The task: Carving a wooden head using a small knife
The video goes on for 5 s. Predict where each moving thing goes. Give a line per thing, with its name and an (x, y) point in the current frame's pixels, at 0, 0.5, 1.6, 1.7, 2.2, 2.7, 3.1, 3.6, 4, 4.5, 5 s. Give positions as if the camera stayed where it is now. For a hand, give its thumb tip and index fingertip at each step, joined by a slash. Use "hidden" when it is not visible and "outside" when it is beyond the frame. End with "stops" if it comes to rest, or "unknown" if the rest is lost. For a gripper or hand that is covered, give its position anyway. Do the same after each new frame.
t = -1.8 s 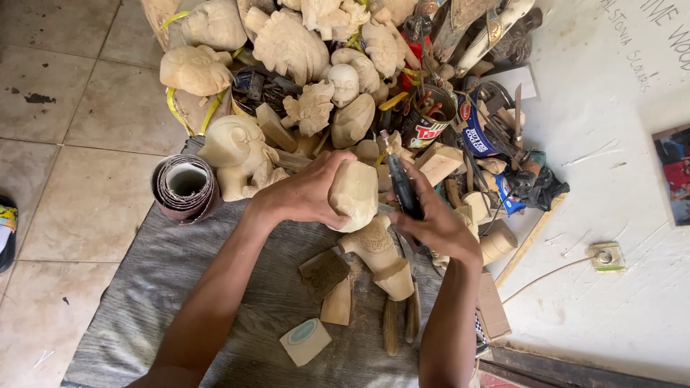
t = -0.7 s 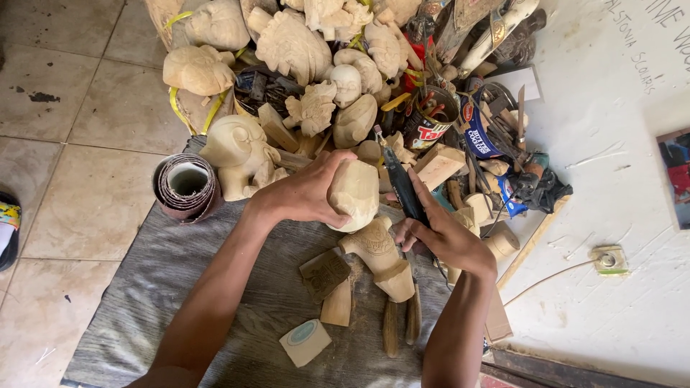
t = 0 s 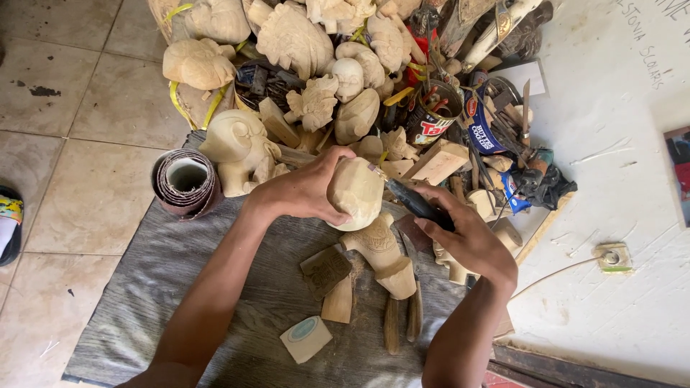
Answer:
left hand: (346, 224)/(350, 156) (341, 224)/(350, 155) (346, 222)/(363, 153) (344, 224)/(361, 156) (346, 227)/(362, 156) (347, 223)/(361, 154) (347, 216)/(365, 157) (369, 220)/(367, 151) (365, 211)/(360, 152) (364, 211)/(354, 147) (365, 215)/(354, 148)
right hand: (416, 225)/(408, 189) (415, 217)/(401, 187) (407, 218)/(396, 187) (407, 222)/(398, 193) (404, 225)/(391, 200) (410, 219)/(401, 190) (412, 218)/(402, 190) (408, 217)/(401, 190) (420, 219)/(412, 191) (409, 215)/(396, 187) (409, 203)/(398, 177)

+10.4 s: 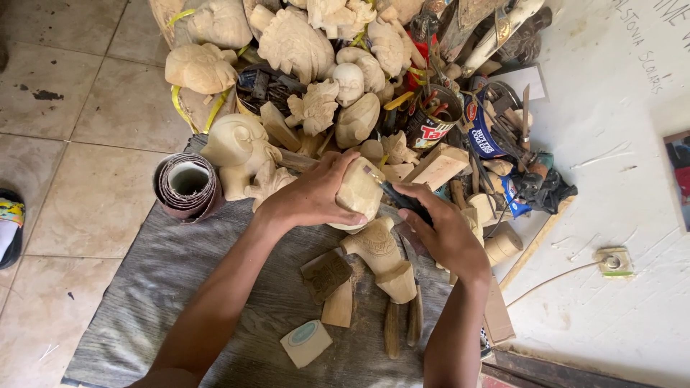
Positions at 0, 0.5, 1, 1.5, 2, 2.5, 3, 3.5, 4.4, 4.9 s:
black rotary carving tool: (406, 202) (409, 212) (408, 209) (411, 215) (417, 215) (422, 220) (417, 220) (411, 219) stops
right hand: (400, 208)/(391, 184) (402, 223)/(387, 194) (400, 222)/(387, 194) (405, 226)/(389, 197) (410, 230)/(400, 198) (418, 231)/(403, 205) (410, 229)/(394, 201) (403, 229)/(387, 203) stops

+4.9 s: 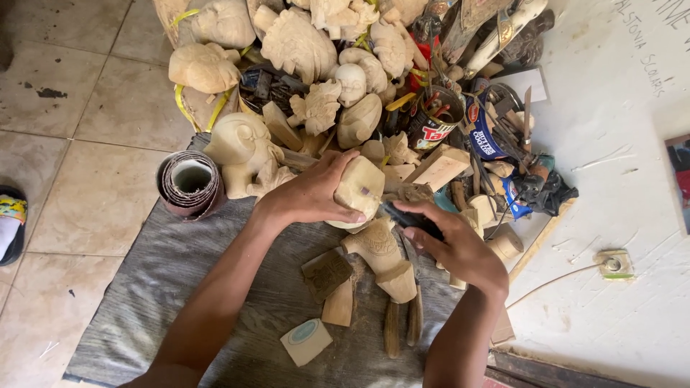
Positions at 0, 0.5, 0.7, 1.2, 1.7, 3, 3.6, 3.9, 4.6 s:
black rotary carving tool: (411, 220) (406, 219) (404, 215) (402, 216) (401, 211) (394, 218) (399, 213) (404, 207) (407, 205)

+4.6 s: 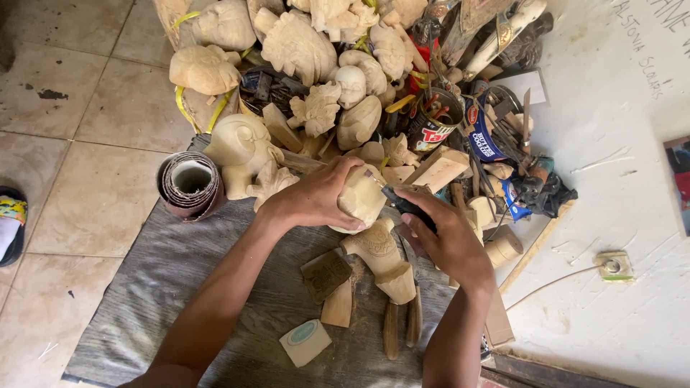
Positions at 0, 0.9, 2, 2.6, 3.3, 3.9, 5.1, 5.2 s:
faceted pale wooden head block: (361, 197) (354, 180) (362, 184) (364, 193) (363, 196) (365, 200) (361, 201) (360, 199)
left hand: (362, 228)/(360, 165) (354, 196)/(336, 152) (355, 210)/(361, 144) (346, 222)/(363, 161) (342, 222)/(364, 162) (340, 220)/(371, 167) (359, 221)/(360, 170) (357, 218)/(357, 166)
right hand: (401, 223)/(394, 192) (409, 226)/(395, 200) (408, 222)/(396, 194) (414, 219)/(402, 193) (408, 223)/(395, 191) (410, 223)/(401, 197) (410, 225)/(397, 198) (412, 230)/(395, 202)

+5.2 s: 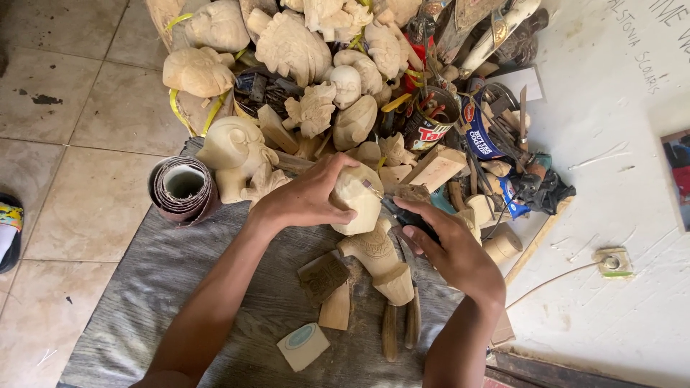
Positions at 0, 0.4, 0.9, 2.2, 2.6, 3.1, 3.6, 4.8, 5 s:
faceted pale wooden head block: (357, 198) (359, 200) (360, 200) (358, 191) (356, 183) stops
black rotary carving tool: (410, 218) (407, 217) (415, 216) (418, 214) (419, 210) (411, 202) (400, 210) (410, 217) (412, 218)
left hand: (354, 217)/(354, 165) (355, 220)/(358, 165) (356, 220)/(359, 166) (352, 205)/(355, 154) (348, 191)/(359, 152) (355, 215)/(367, 145) (343, 214)/(367, 146) stops
right hand: (410, 229)/(393, 201) (407, 229)/(390, 199) (410, 226)/(398, 199) (411, 226)/(398, 195) (418, 219)/(406, 191) (407, 214)/(396, 185) (399, 218)/(379, 189) (409, 226)/(390, 199) (409, 229)/(391, 203)

